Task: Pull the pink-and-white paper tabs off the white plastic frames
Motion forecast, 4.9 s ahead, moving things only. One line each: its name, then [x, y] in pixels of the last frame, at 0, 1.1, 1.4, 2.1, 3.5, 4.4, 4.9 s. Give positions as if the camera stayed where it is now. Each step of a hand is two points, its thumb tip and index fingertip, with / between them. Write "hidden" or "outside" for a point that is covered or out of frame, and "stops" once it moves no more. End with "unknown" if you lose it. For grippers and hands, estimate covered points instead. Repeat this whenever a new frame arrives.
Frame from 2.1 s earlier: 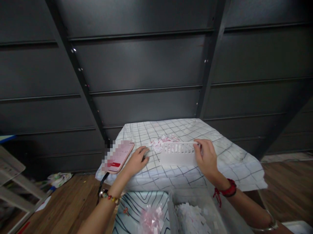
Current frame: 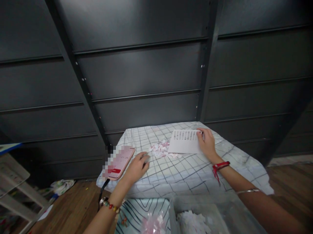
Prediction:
white slotted plastic frame: [185, 142] [185, 142] [186, 140] [186, 144] [188, 145] [198, 146] [192, 145]
left hand: [148, 163]/[151, 158] [154, 148]/[154, 142] [154, 148]/[155, 143] [152, 150]/[154, 143] [152, 151]/[155, 145] stops
right hand: [198, 133]/[196, 131] [196, 137]/[197, 129] [198, 136]/[200, 129] [199, 137]/[197, 130] [201, 138]/[199, 131] [210, 138]/[208, 131] [203, 138]/[200, 131]

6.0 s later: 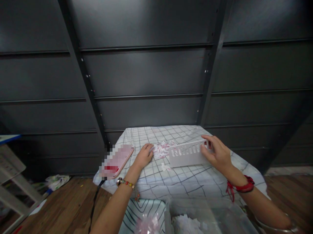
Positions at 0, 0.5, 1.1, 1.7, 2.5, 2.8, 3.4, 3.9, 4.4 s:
right hand: [202, 145]/[200, 138] [201, 141]/[197, 134] [197, 143]/[194, 136] [197, 143]/[194, 137] [199, 144]/[196, 138] [197, 144]/[197, 139] [201, 148]/[200, 144] [199, 147]/[197, 142] [201, 146]/[200, 142]

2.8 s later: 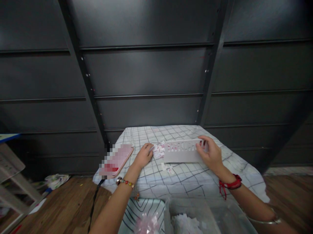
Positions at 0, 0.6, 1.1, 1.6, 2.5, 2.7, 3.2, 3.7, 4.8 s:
white slotted plastic frame: [183, 151] [186, 156] [185, 155] [187, 153] [185, 152] [187, 153] [186, 151] [177, 152] [181, 156]
left hand: [151, 151]/[155, 147] [151, 152]/[155, 147] [151, 152]/[155, 147] [151, 152]/[155, 147] [151, 151]/[155, 147] [151, 151]/[155, 147] [151, 151]/[156, 147] [151, 152]/[156, 147] [157, 158]/[162, 150]
right hand: [197, 144]/[197, 139] [201, 148]/[200, 144] [199, 146]/[197, 142] [201, 146]/[200, 142] [198, 145]/[198, 141] [200, 146]/[200, 141] [200, 145]/[200, 141] [190, 147]/[191, 143] [194, 149]/[194, 145]

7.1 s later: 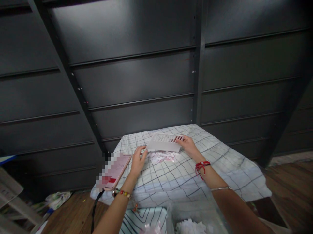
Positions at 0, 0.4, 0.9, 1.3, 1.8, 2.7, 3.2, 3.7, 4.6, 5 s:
white slotted plastic frame: [165, 143] [171, 138] [172, 137] [173, 136] [176, 138] [181, 141] [185, 152] [186, 155] [190, 166] [163, 183]
left hand: [145, 151]/[147, 148] [146, 152]/[149, 149] [149, 154]/[151, 152] [149, 156]/[151, 154] [145, 155]/[146, 153] [152, 159]/[154, 158] [160, 166]/[165, 162] [162, 179]/[166, 171] [152, 180]/[156, 171] [138, 185]/[141, 174]
right hand: [176, 140]/[175, 139] [182, 136]/[183, 132] [184, 137]/[182, 133] [184, 138]/[182, 131] [186, 138]/[185, 133] [193, 136]/[185, 134] [203, 147]/[191, 147] [202, 151]/[191, 149] [204, 161]/[194, 160] [179, 181]/[170, 181]

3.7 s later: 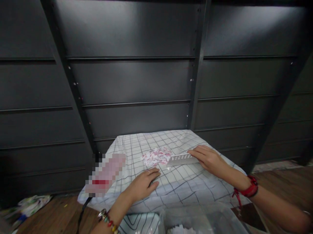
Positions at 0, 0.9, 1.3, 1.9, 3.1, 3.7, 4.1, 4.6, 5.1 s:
white slotted plastic frame: [183, 159] [187, 170] [160, 188] [174, 161] [183, 159] [182, 160] [177, 165] [175, 162] [176, 165]
left hand: [157, 183]/[162, 175] [148, 184]/[152, 175] [132, 189]/[135, 178] [146, 178]/[148, 169] [150, 180]/[152, 172] [149, 180]/[152, 174] [148, 179]/[152, 174] [146, 176]/[150, 172] [145, 176]/[150, 172]
right hand: [199, 156]/[188, 154] [201, 166]/[191, 165] [177, 186]/[167, 185] [185, 155]/[179, 155] [191, 152]/[186, 151] [192, 154]/[184, 153] [189, 158]/[180, 157] [188, 159]/[180, 158] [188, 160]/[181, 160]

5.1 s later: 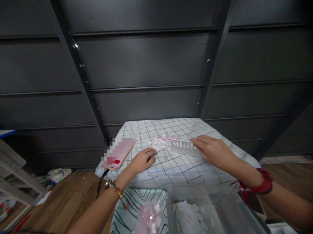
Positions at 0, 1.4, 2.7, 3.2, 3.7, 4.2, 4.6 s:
white slotted plastic frame: [186, 148] [182, 147] [184, 148] [185, 145] [185, 150] [177, 158] [171, 169]
right hand: [200, 145]/[191, 144] [195, 143]/[186, 142] [197, 143]/[188, 142] [196, 141]/[190, 140] [198, 145]/[190, 145] [193, 155]/[186, 156] [192, 165]/[184, 168]

